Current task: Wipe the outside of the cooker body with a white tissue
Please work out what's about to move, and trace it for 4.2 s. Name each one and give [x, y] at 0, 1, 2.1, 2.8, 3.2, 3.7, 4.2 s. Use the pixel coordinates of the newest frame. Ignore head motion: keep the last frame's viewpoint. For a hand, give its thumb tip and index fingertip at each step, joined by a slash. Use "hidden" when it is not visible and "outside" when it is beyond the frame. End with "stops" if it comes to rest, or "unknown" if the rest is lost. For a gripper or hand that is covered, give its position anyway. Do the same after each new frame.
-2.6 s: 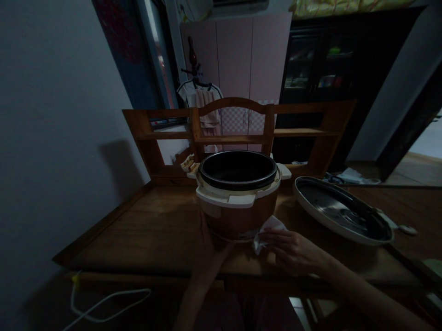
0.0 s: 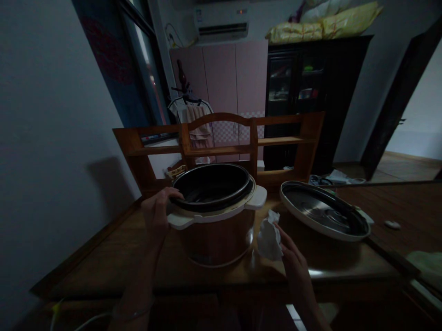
white tissue: [269, 236] [256, 232] [264, 211] [260, 209] [262, 204] [255, 210] [251, 213]
brown and white cooker body: [216, 215] [217, 215] [226, 205] [223, 202] stops
left hand: [163, 193]/[182, 199] [171, 193]/[187, 199] [200, 186]/[209, 192] stops
right hand: [282, 245]/[277, 227] [227, 261]/[261, 229] [241, 241]/[267, 208] [250, 232]/[265, 206] [251, 222]/[267, 201] [257, 225]/[257, 210] [253, 216]/[259, 202]

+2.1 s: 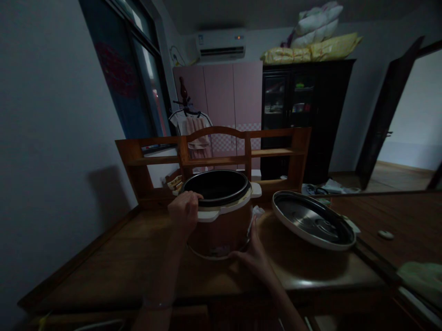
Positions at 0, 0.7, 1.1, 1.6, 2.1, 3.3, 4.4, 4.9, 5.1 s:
white tissue: [256, 220] [251, 218] [253, 213] [246, 220] [242, 222] [239, 223] [242, 224] [271, 220] [267, 226]
right hand: [233, 250]/[258, 217] [241, 241]/[256, 216] [242, 231]/[258, 211] [247, 234]/[248, 219] [243, 224]/[249, 212] [235, 233]/[244, 216] [247, 236]/[245, 218] [281, 223]/[275, 214] [272, 224]/[270, 217]

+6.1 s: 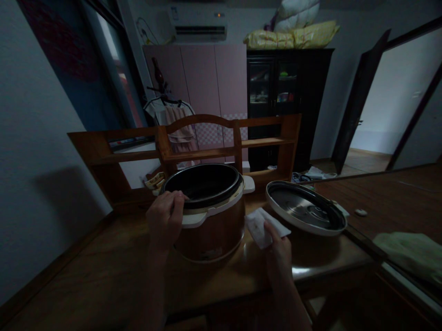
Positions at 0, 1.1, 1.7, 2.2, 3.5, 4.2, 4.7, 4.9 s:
white tissue: [265, 227] [267, 221] [261, 212] [244, 207] [255, 213] [255, 211] [254, 211] [250, 209]
right hand: [267, 222]/[266, 220] [269, 225]/[266, 224] [256, 219]/[248, 222] [231, 219]/[249, 204] [268, 223]/[252, 208] [255, 218]/[257, 205] [258, 216]/[254, 205] [253, 212]/[257, 205]

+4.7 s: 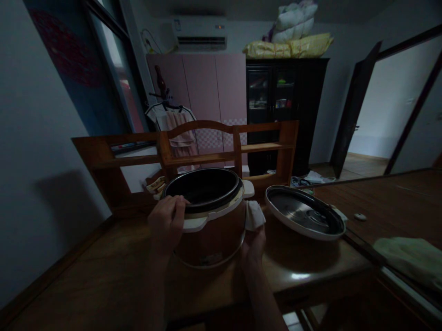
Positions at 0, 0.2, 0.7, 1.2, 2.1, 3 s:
white tissue: [254, 215] [250, 214] [248, 211] [250, 211] [248, 205] [220, 236]
right hand: [257, 220]/[254, 209] [252, 217]/[256, 209] [248, 216]/[249, 205] [242, 221]/[249, 210] [240, 217]/[249, 201] [195, 265]/[219, 233]

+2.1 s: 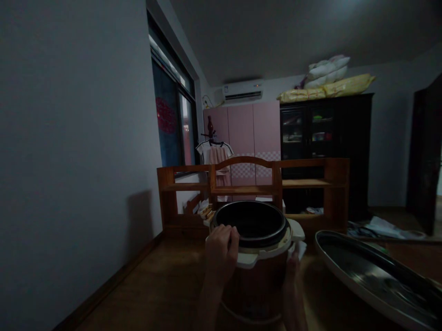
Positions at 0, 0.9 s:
white tissue: [298, 250] [267, 281]
right hand: [290, 263]/[298, 245] [241, 310]/[266, 277]

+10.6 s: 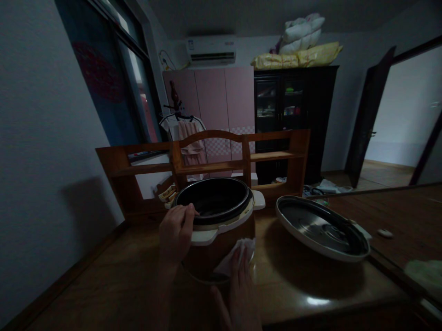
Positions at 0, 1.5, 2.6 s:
white tissue: [236, 257] [248, 239] [257, 234]
right hand: [216, 284]/[238, 251] [234, 257]/[256, 231] [249, 244]/[260, 229]

